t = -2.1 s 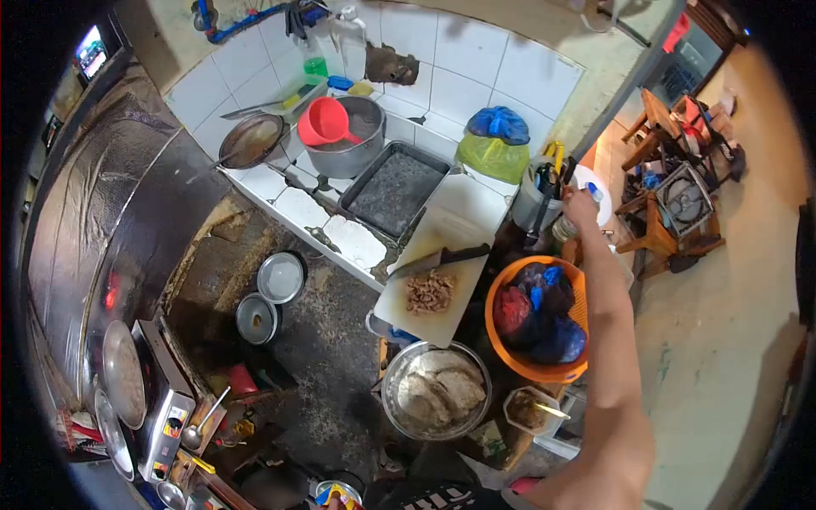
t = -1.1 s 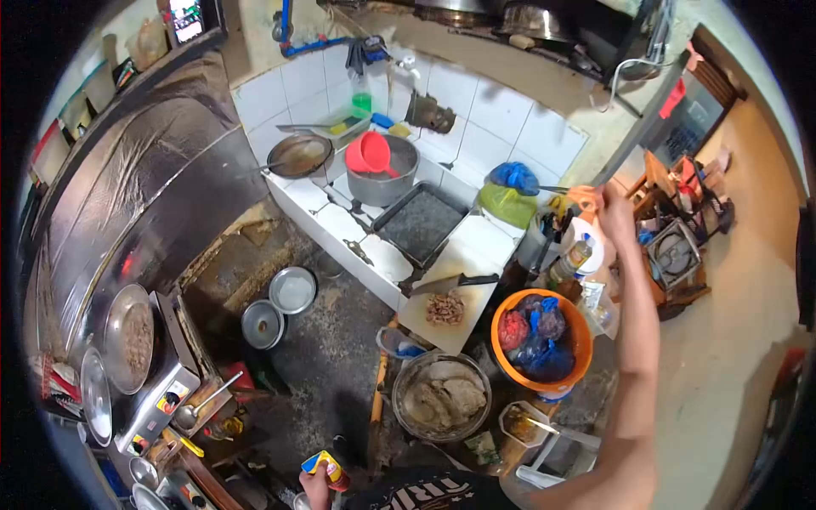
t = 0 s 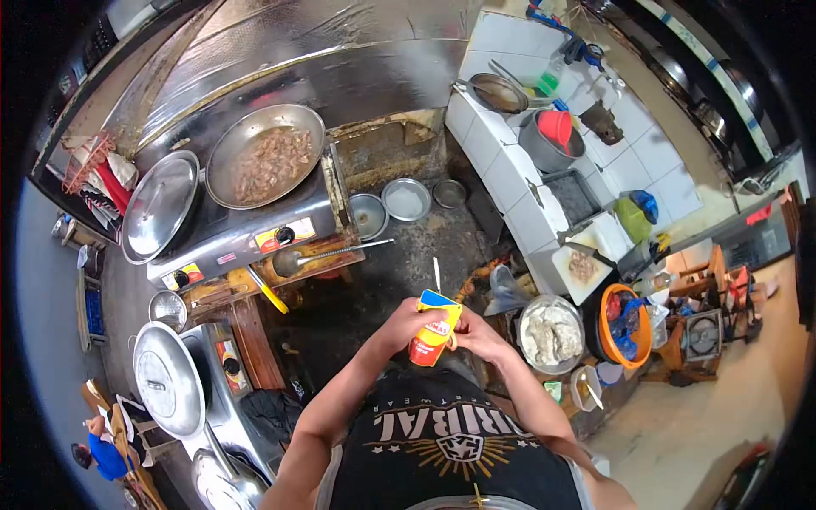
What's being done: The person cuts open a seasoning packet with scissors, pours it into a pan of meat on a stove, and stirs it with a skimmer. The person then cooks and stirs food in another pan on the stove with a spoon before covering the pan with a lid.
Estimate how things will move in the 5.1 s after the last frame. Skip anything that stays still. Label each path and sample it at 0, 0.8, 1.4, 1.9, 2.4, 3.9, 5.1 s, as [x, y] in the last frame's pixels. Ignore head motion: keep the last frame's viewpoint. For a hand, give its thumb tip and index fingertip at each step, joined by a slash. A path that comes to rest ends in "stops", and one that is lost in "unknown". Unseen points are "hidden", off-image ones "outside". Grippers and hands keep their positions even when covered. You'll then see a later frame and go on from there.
orange-handled scissors: [437, 280] [501, 350] [497, 348] [518, 335] [549, 336] [328, 243] [336, 236]
yellow, red and blue seasoning packet: [435, 329] [474, 318] [474, 328] [492, 315] [527, 318] [285, 325] [264, 148]
left hand: [445, 315]/[452, 315] [483, 306]/[481, 310] [484, 318]/[480, 322] [503, 309]/[500, 312] [541, 312]/[535, 313] [275, 313]/[280, 314] [220, 187]/[215, 179]
right hand: [443, 338]/[439, 318] [496, 369]/[489, 341] [493, 366]/[483, 345] [528, 351]/[497, 332] [546, 342]/[533, 337] [340, 236]/[340, 235] [281, 134]/[283, 130]

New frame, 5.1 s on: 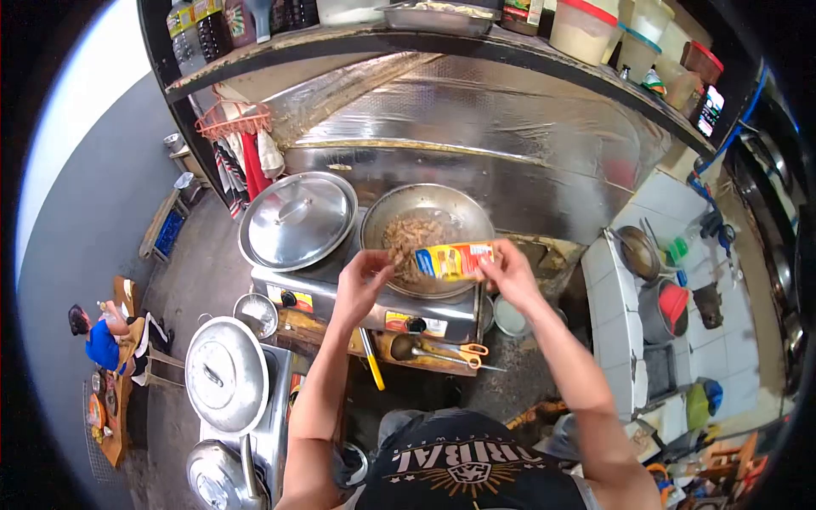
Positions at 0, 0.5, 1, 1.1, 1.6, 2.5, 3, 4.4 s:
yellow, red and blue seasoning packet: [455, 260] [433, 217] [433, 223] [433, 220] [441, 219] [440, 231] [430, 236] [435, 236]
left hand: [393, 271]/[389, 258] [439, 220]/[431, 215] [420, 228]/[417, 225] [419, 228]/[417, 224] [448, 225]/[440, 221] [438, 229]/[436, 224] [413, 238]/[415, 234] [427, 239]/[432, 232]
right hand: [479, 258]/[479, 251] [443, 214]/[440, 210] [443, 221]/[439, 217] [445, 219]/[441, 216] [452, 216]/[448, 213] [450, 222]/[447, 221] [449, 233]/[439, 229] [450, 236]/[448, 234]

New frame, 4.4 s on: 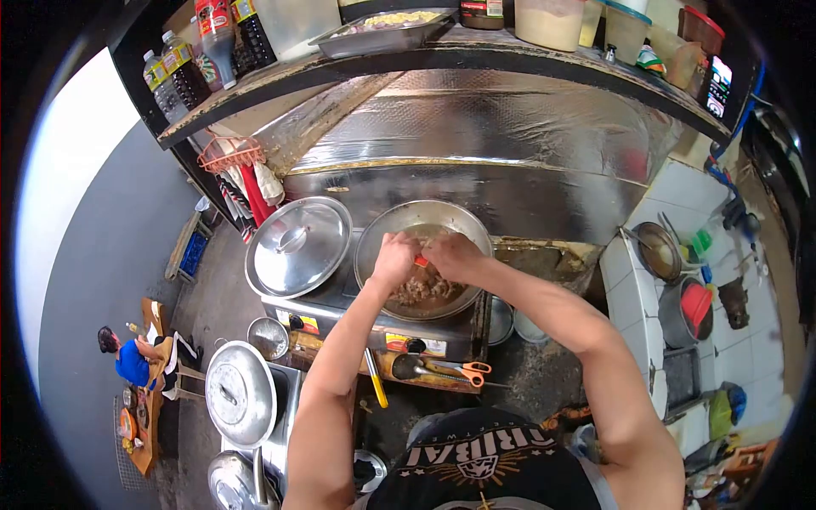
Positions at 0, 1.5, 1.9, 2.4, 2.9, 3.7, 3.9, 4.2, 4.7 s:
yellow, red and blue seasoning packet: [421, 260] [419, 263] [417, 269] [426, 268] [438, 206] [502, 363] [538, 425] hidden hidden
left hand: [414, 263]/[418, 256] [405, 270]/[408, 262] [400, 268]/[403, 261] [410, 268]/[409, 261] [367, 278]/[359, 266] [430, 410]/[434, 405] [422, 430]/[423, 427] [424, 446]/[423, 444] outside
right hand: [434, 260]/[433, 258] [433, 263]/[441, 262] [427, 271]/[436, 268] [437, 271]/[441, 269] [464, 225]/[476, 234] [513, 377]/[512, 382] [550, 433]/[551, 434] [608, 453]/[608, 453] [579, 448]/[581, 451]

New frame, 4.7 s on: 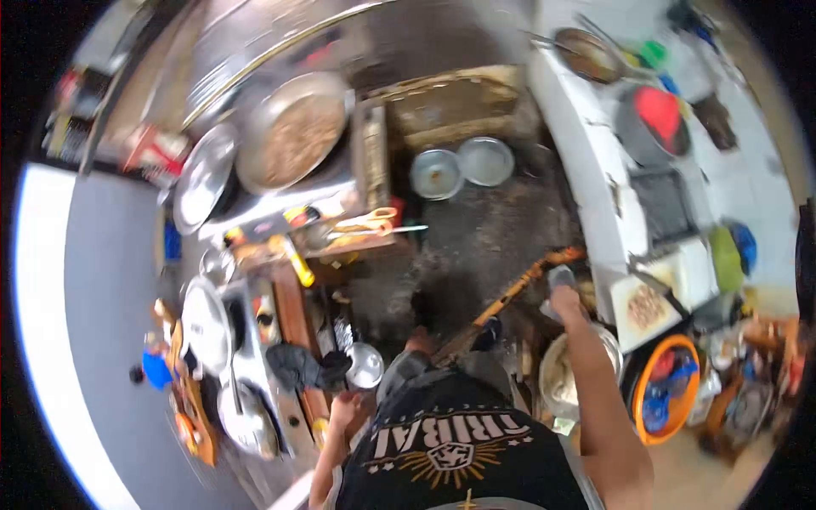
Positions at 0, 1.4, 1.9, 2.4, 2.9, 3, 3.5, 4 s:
long-handled metal ladle: [351, 233] [354, 244] [284, 173] [305, 123] [320, 141] [314, 133] [303, 143] [295, 122]
left hand: [359, 395]/[359, 396] [335, 330]/[338, 330] [340, 319]/[344, 320] [350, 329]/[355, 330] [367, 329]/[371, 328] [368, 330]/[372, 329] [367, 350]/[371, 352] [343, 362]/[343, 364]
right hand: [550, 294]/[555, 298] [395, 249]/[400, 243] [313, 228]/[314, 221] [323, 132]/[324, 128] [351, 142]/[336, 138] [342, 138]/[328, 132] [330, 134]/[312, 132] [309, 132]/[312, 127]

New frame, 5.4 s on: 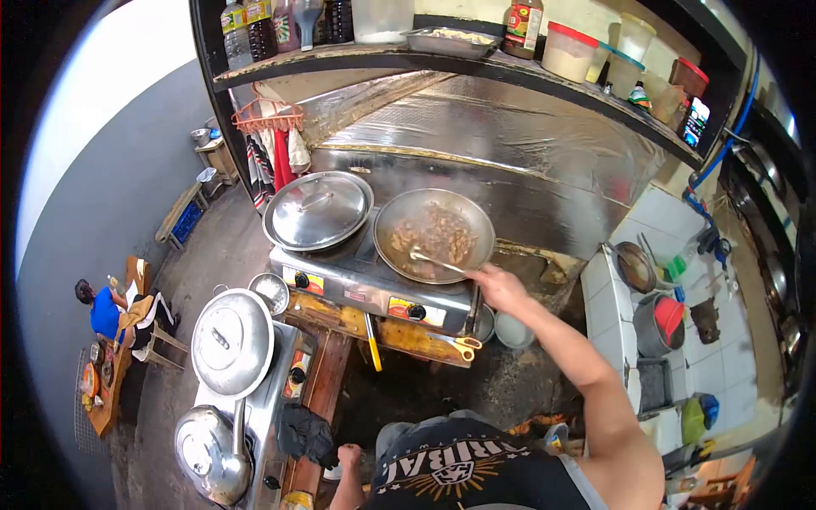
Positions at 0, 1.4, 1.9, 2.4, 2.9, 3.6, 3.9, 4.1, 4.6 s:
long-handled metal ladle: [436, 263] [464, 273] [468, 249] [460, 231] [475, 243] [423, 262] [482, 225] [469, 241] [428, 236]
left hand: [354, 443]/[353, 446] [356, 449]/[358, 450] [356, 451]/[359, 452] [365, 448]/[367, 451] [363, 446]/[366, 449] [378, 442]/[380, 445] [386, 447]/[388, 448] [387, 442]/[386, 444] [376, 441]/[376, 442]
right hand: [483, 284]/[471, 274] [506, 297]/[496, 285] [479, 266]/[478, 269] [475, 249]/[473, 246] [519, 278]/[513, 264] [470, 284]/[460, 276] [517, 252]/[511, 242] [492, 260]/[489, 259] [452, 258]/[448, 249]

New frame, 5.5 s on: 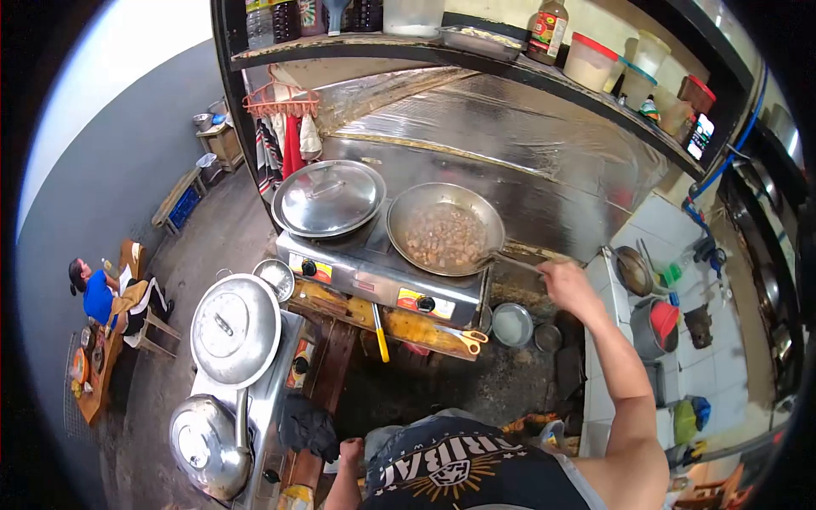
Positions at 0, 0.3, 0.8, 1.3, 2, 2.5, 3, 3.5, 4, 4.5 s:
long-handled metal ladle: [504, 259] [501, 224] [481, 215] [490, 229] [460, 240] [498, 222] [460, 223] [521, 248] [514, 238] [489, 249]
left hand: [362, 439]/[365, 442] [372, 446]/[371, 447] [390, 447]/[392, 447] [402, 444]/[405, 443] [405, 444]/[407, 443] [408, 453]/[411, 454] [403, 444]/[406, 442] [405, 450]/[407, 451] [404, 443]/[407, 445] [397, 455]/[403, 458]
right hand: [546, 275]/[540, 266] [539, 248]/[534, 240] [512, 236]/[506, 232] [531, 251]/[524, 241] [502, 261]/[493, 252] [523, 248]/[519, 244] [482, 240]/[476, 232] [566, 261]/[558, 253] [553, 248]/[546, 243] [531, 264]/[521, 256]

